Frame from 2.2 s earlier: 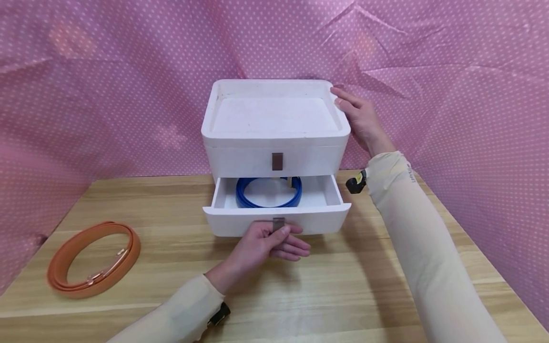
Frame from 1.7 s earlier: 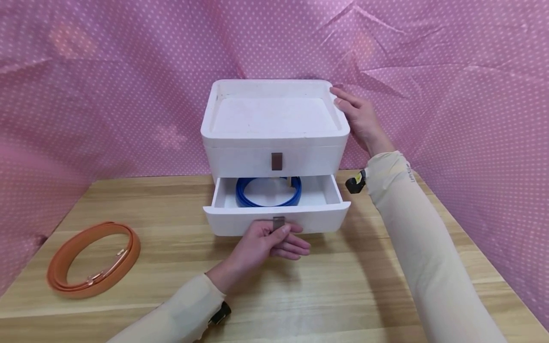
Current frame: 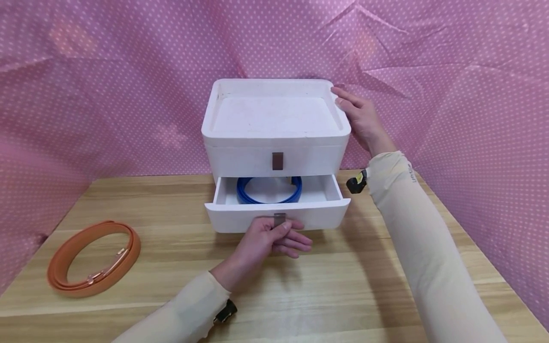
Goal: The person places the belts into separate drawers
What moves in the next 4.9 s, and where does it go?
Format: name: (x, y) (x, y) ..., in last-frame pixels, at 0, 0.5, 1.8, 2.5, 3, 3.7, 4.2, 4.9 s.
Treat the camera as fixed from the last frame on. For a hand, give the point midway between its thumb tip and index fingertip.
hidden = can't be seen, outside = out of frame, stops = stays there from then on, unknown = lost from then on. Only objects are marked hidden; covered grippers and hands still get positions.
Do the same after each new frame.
white middle drawer with brown tab: (277, 210) (276, 209) (277, 205) (275, 204) (276, 202) stops
left hand: (295, 225) (294, 224) (292, 219) (291, 217) (292, 215) (291, 211) unknown

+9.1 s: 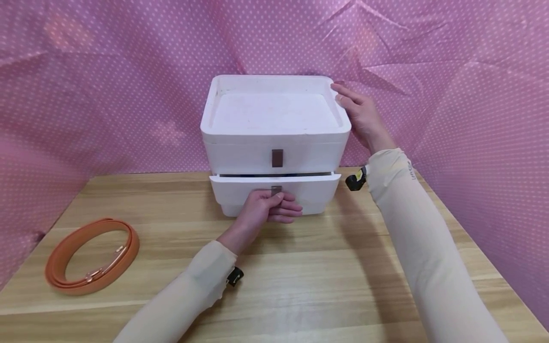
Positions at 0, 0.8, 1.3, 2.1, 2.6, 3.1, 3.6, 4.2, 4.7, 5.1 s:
left hand: (286, 196) (286, 194) (285, 193) (285, 192) (285, 191) (285, 191) (285, 189) (285, 196) (285, 217) (279, 217)

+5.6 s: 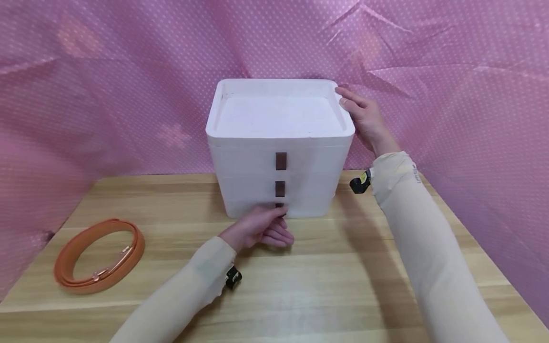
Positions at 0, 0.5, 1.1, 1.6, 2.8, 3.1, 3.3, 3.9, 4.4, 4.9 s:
left hand: (284, 218) (285, 215) (284, 217) (285, 219) (285, 226) (285, 228) (285, 229) (284, 229) (285, 233) (286, 235)

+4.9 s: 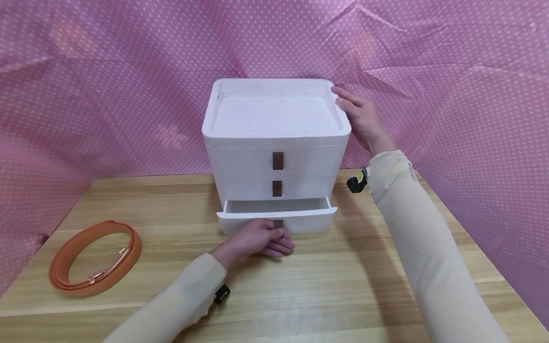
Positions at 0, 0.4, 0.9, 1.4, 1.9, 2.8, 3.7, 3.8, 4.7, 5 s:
white bottom drawer with brown tab: (277, 217) (277, 218) (276, 219) (278, 221) (278, 222) (277, 224) (277, 226) stops
left hand: (282, 234) (282, 237) (281, 240) (283, 242) (284, 244) (282, 248) (282, 252) (281, 252) (280, 256) (281, 257)

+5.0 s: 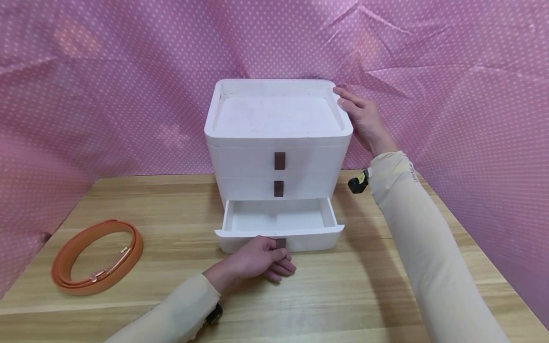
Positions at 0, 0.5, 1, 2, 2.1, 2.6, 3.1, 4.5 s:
left hand: (285, 256) (286, 258) (284, 260) (285, 264) (285, 264) (285, 267) (285, 268) (284, 273)

